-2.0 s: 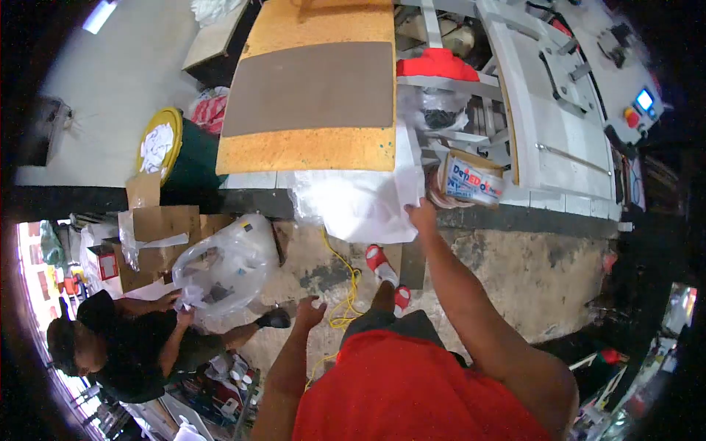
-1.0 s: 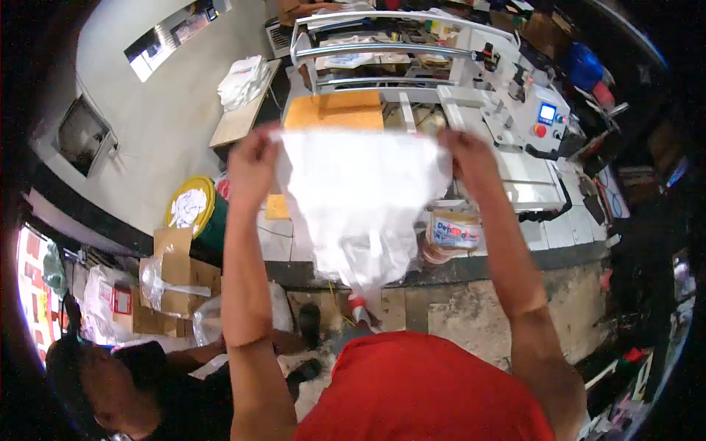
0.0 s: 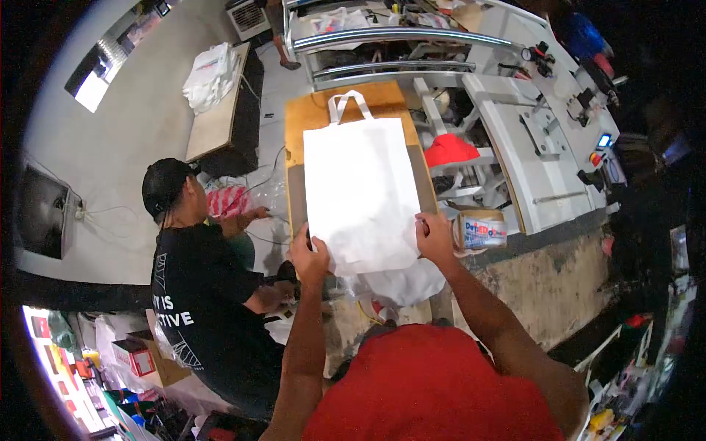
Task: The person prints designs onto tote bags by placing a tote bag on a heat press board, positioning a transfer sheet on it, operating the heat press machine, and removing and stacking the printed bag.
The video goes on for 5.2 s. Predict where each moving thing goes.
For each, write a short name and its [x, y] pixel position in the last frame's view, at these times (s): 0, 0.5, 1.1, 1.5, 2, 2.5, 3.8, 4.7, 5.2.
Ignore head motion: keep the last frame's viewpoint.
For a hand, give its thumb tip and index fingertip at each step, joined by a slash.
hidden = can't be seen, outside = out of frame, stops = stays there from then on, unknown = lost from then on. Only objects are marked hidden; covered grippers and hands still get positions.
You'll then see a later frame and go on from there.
DepED logo transfer sheet: [484, 233] [484, 233] [484, 233] [484, 233] [481, 232] [476, 229] [357, 195] stops
left hand: [315, 236]/[306, 221] [313, 240]/[307, 226] [312, 240]/[307, 228] [306, 249]/[304, 242] [361, 404]/[354, 402] [401, 352]/[396, 349] [325, 195]/[314, 184] [331, 213]/[325, 199] [331, 213]/[325, 200]
right hand: [419, 222]/[419, 214] [420, 221]/[420, 217] [420, 221]/[420, 217] [447, 223]/[449, 218] [477, 235]/[481, 222] [483, 219]/[484, 219] [390, 199]/[395, 185] [389, 204]/[390, 188] [389, 204]/[390, 188]

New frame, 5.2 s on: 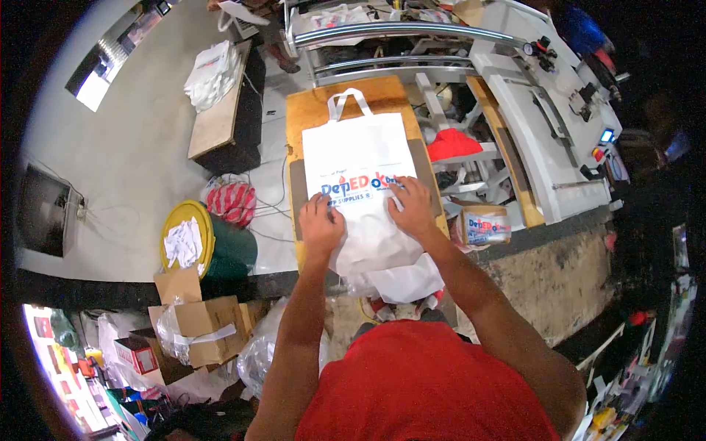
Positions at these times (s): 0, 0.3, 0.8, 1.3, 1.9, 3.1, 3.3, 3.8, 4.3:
sliding heat press head with control panel: [552, 135] [552, 135] [552, 135] [574, 142] [579, 149] [392, 160] [383, 169] [372, 173] [372, 173]
left hand: [333, 208]/[327, 195] [328, 207]/[321, 192] [295, 318]/[287, 312] [364, 374]/[361, 375] [375, 372]/[373, 372] [415, 394]/[412, 393] [425, 401]/[423, 400] [430, 406]/[429, 404] [515, 335]/[507, 334]
right hand: [392, 199]/[393, 183] [392, 197]/[396, 179] [577, 182]/[586, 174] [583, 176]/[592, 167] [579, 167]/[585, 170] [431, 209]/[424, 203] [438, 222]/[429, 210] [572, 200]/[573, 197] [573, 189]/[572, 198]

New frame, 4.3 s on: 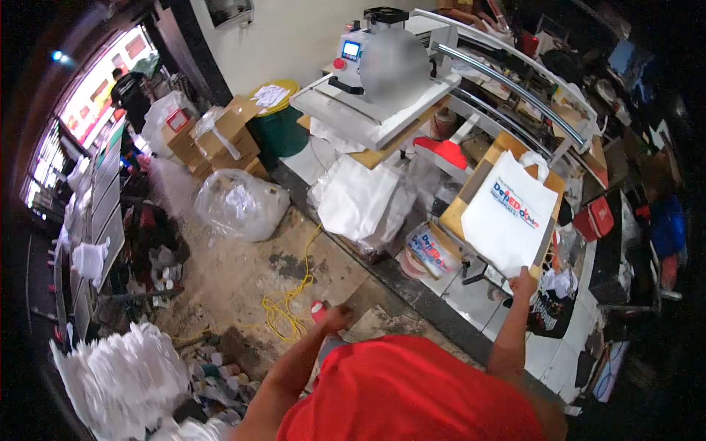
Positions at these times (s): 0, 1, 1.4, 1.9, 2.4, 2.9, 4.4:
white tote bag with DepED print: [510, 215] [277, 401] outside outside outside outside outside
left hand: [352, 312]/[350, 311] [285, 398]/[271, 377] unknown
right hand: [524, 263]/[517, 272] [392, 346]/[392, 353] [328, 392]/[333, 390] [338, 373]/[344, 372] [383, 350]/[387, 356] [382, 264]/[383, 265] [379, 283]/[379, 272]

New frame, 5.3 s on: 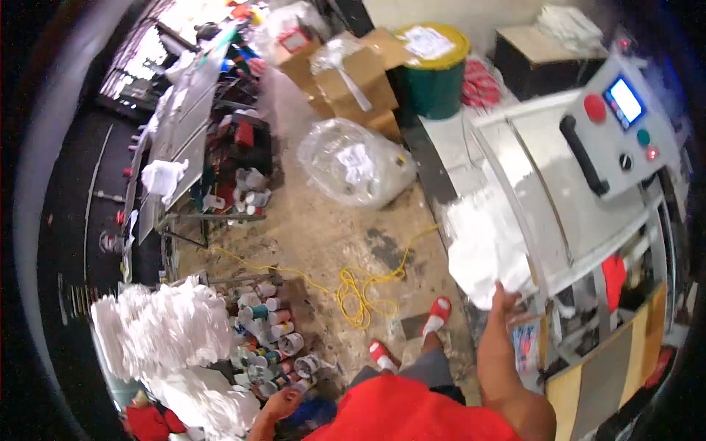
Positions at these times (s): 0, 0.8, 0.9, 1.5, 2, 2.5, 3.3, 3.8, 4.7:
white tote bag: [488, 251] [435, 386] [428, 419] hidden [603, 399] [600, 401] [597, 398] [596, 398] [596, 392]
left hand: [300, 397]/[298, 393] [364, 392]/[384, 384] [379, 404]/[390, 382] unknown
right hand: [497, 277]/[517, 291] [473, 412]/[487, 392] [466, 439]/[487, 417] unknown

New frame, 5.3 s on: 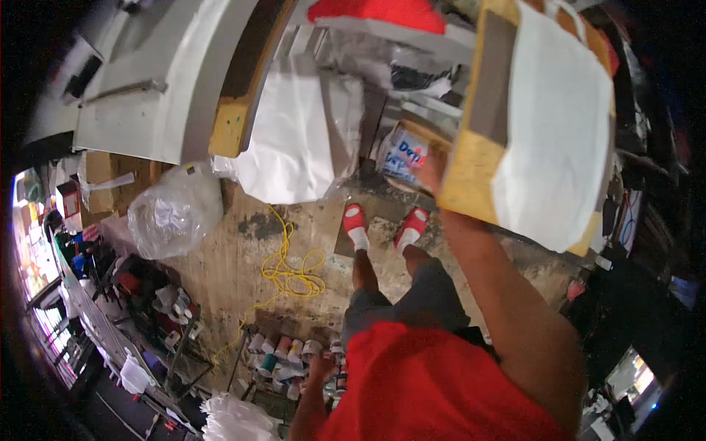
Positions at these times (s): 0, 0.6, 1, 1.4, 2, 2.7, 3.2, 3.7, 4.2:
sliding heat press head with control panel: [149, 72] [149, 72] [149, 72] [149, 72] [149, 72] [149, 72] [149, 72] [149, 72] outside
DepED logo transfer sheet: [408, 158] [410, 305] [509, 265] [574, 129] [572, 122] [576, 123] stops
left hand: [334, 351]/[326, 347] [389, 319]/[381, 294] [478, 257]/[478, 247] [550, 95]/[538, 79] [555, 134]/[566, 110] [552, 135]/[565, 108] [556, 132]/[569, 99] [312, 304]/[306, 289] [278, 324]/[278, 320]
right hand: [415, 167]/[435, 140] [427, 291]/[420, 282] [568, 278]/[567, 253] [631, 165]/[636, 159] [603, 172]/[612, 164] [603, 172]/[612, 162] [608, 174]/[620, 161] [501, 148]/[496, 94] [66, 109]/[72, 90]

